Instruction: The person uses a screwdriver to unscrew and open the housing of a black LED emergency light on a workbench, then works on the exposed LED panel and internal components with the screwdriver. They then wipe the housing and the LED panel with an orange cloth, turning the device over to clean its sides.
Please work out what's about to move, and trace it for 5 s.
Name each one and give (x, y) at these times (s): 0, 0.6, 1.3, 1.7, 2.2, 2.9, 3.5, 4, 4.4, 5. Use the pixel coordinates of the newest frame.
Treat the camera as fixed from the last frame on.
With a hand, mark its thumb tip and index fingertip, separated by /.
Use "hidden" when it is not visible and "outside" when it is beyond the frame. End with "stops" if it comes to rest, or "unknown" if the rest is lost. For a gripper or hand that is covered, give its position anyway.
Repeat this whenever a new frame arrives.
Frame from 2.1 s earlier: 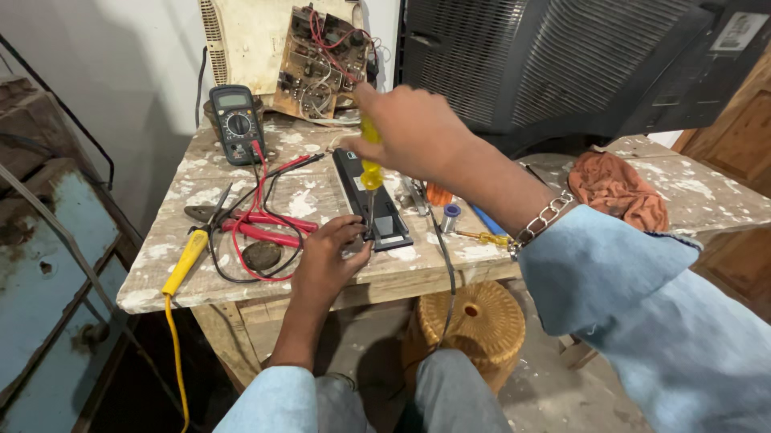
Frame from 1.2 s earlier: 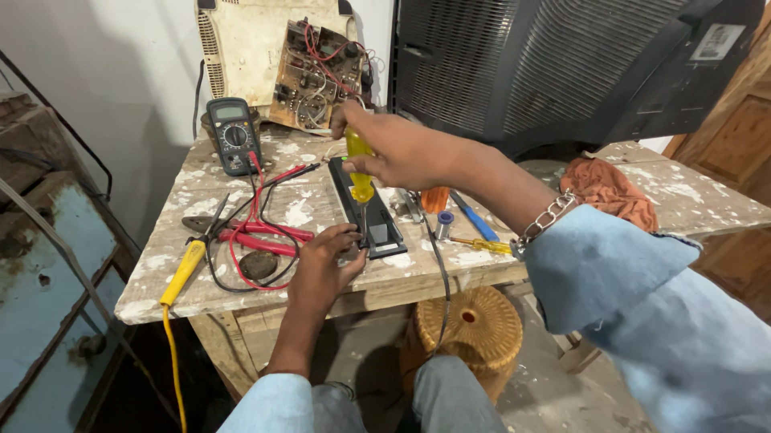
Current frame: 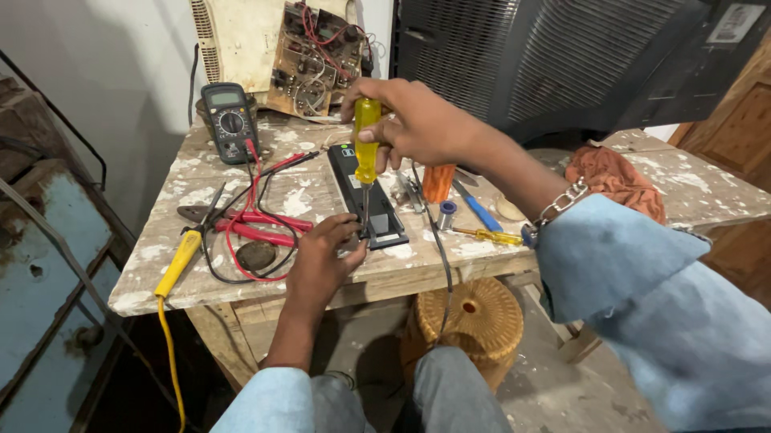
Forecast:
right hand: (359, 130)/(346, 116) (351, 120)/(372, 96) (348, 143)/(354, 109) (347, 110)/(366, 83) (358, 144)/(350, 109) (365, 131)/(357, 111) (361, 136)/(351, 117) (353, 142)/(361, 115) (351, 136)/(370, 101) (348, 134)/(348, 113)

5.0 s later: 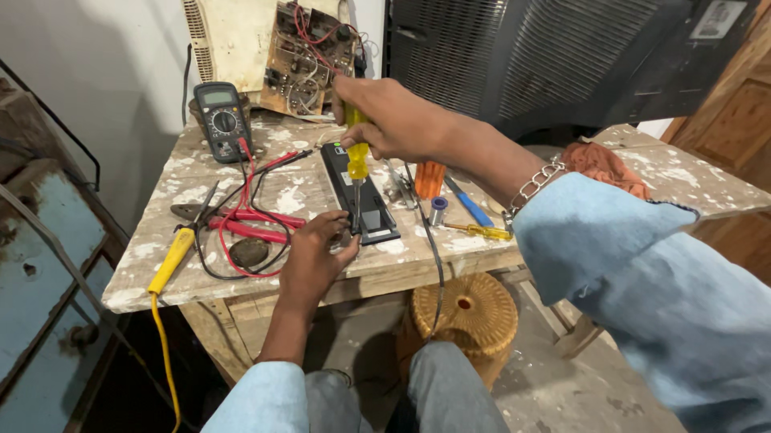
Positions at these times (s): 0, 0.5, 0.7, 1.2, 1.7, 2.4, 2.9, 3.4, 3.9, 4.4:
large yellow-handled screwdriver: (358, 165) (359, 164) (361, 164) (354, 166) (357, 164) (357, 162) (356, 166) (405, 119) (373, 228) (371, 230)
right hand: (340, 132)/(339, 111) (335, 130)/(347, 102) (338, 127)/(355, 101) (335, 137)/(344, 93) (340, 144)/(337, 106) (327, 130)/(336, 74) (333, 136)/(344, 101) (443, 27)/(435, 52) (384, 253)/(371, 218) (379, 255)/(362, 212)

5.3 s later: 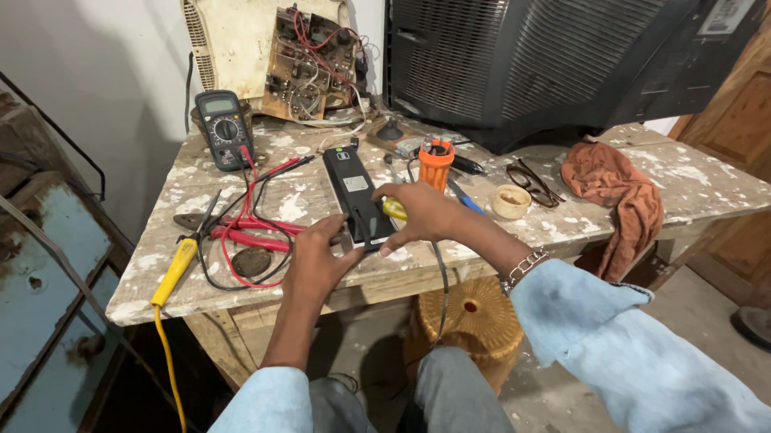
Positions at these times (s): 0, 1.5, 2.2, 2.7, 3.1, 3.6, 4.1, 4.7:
large yellow-handled screwdriver: (394, 209) (400, 223) (408, 180) (403, 184) (451, 189) (529, 178) (553, 215) (532, 213)
left hand: (361, 250)/(344, 214) (371, 258)/(337, 216) (373, 242)/(369, 214) (340, 183)/(347, 191) (382, 173)/(393, 169) (439, 189)/(439, 177) (461, 218)/(457, 203) (449, 225)/(448, 206)
right hand: (385, 255)/(377, 200) (379, 256)/(383, 227) (405, 109)/(405, 127) (433, 182)/(424, 165) (440, 210)/(430, 180) (521, 195)/(526, 175) (549, 229)/(552, 208) (527, 228)/(533, 209)

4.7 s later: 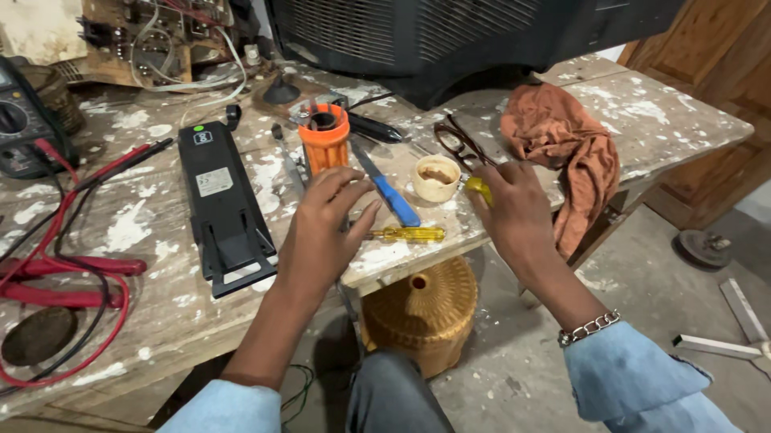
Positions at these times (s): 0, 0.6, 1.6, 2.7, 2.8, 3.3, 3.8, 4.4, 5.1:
black LED emergency light: (223, 204) (223, 204) (229, 202) (237, 197) stops
grey toothbrush: (292, 168) (292, 168) (289, 139) (294, 227) (295, 227) (292, 227) (290, 240) (294, 219) (300, 220)
left hand: (373, 209)/(368, 186) (287, 178)/(275, 159) (312, 280)/(247, 198) (308, 257)/(233, 176) (307, 255)/(234, 176) (307, 253)/(238, 179) (300, 247)/(239, 178) (309, 249)/(245, 179) (307, 251)/(246, 181)
right hand: (470, 195)/(475, 173) (471, 166)/(475, 160) (310, 168)/(310, 165) (329, 239)/(314, 216) (324, 238)/(312, 216) (315, 236)/(314, 218) (318, 256)/(315, 241) (316, 232)/(319, 227) (329, 236)/(322, 214)

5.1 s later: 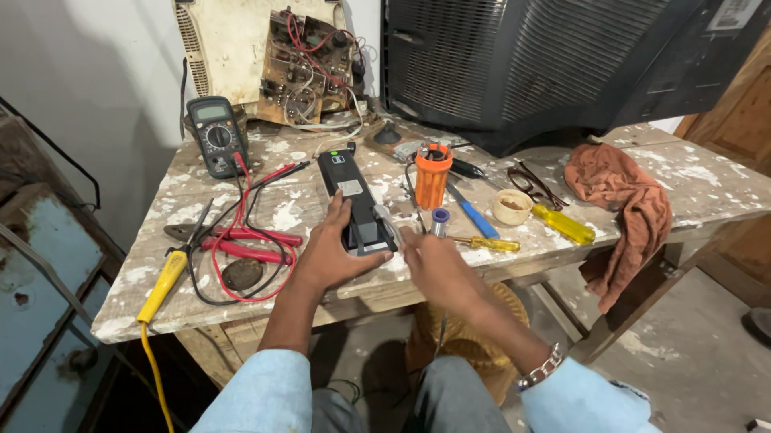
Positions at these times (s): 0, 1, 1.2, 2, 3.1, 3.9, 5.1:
grey toothbrush: (394, 230) (399, 219) (395, 220) (394, 212) (369, 253) (389, 240) (392, 227)
left hand: (387, 260)/(344, 200) (378, 265)/(352, 205) (375, 266)/(336, 205) (375, 250)/(340, 203) (364, 254)/(339, 198) (374, 253)/(336, 202) (379, 252)/(347, 202)
right hand: (409, 249)/(403, 232) (395, 255)/(389, 230) (383, 255)/(382, 244) (381, 237)/(388, 230) (386, 280)/(377, 251) (402, 270)/(400, 244) (403, 257)/(402, 242)

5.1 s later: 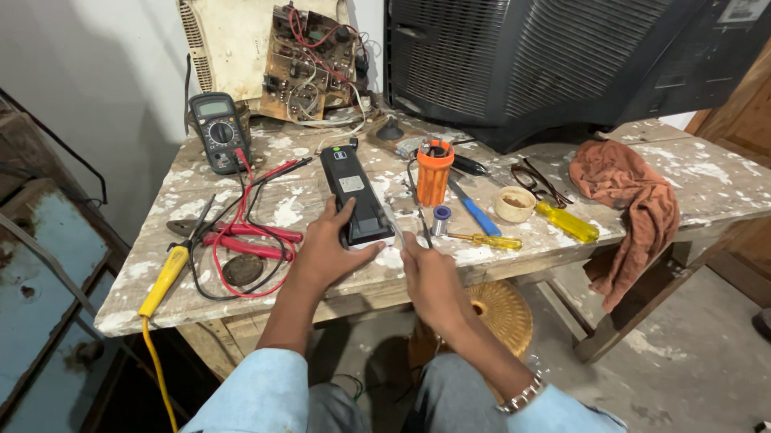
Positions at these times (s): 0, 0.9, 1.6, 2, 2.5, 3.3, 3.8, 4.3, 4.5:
black LED emergency light: (355, 195) (338, 188) (361, 200) (366, 205) stops
grey toothbrush: (394, 224) (383, 231) (376, 227) (391, 200) (383, 217) (385, 218) (387, 188) (390, 189) (392, 175)
left hand: (381, 248)/(350, 199) (367, 222)/(318, 199) (371, 237)/(337, 211) (379, 250)/(335, 210) (386, 256)/(320, 209) (390, 255)/(323, 207) (391, 255)/(327, 207) stops
right hand: (405, 254)/(405, 239) (404, 259)/(391, 224) (394, 249)/(382, 222) (408, 215)/(395, 195) (402, 229)/(387, 215) (410, 234)/(394, 215) (399, 201)/(401, 202) (400, 195)/(398, 199) (393, 177)/(402, 185)

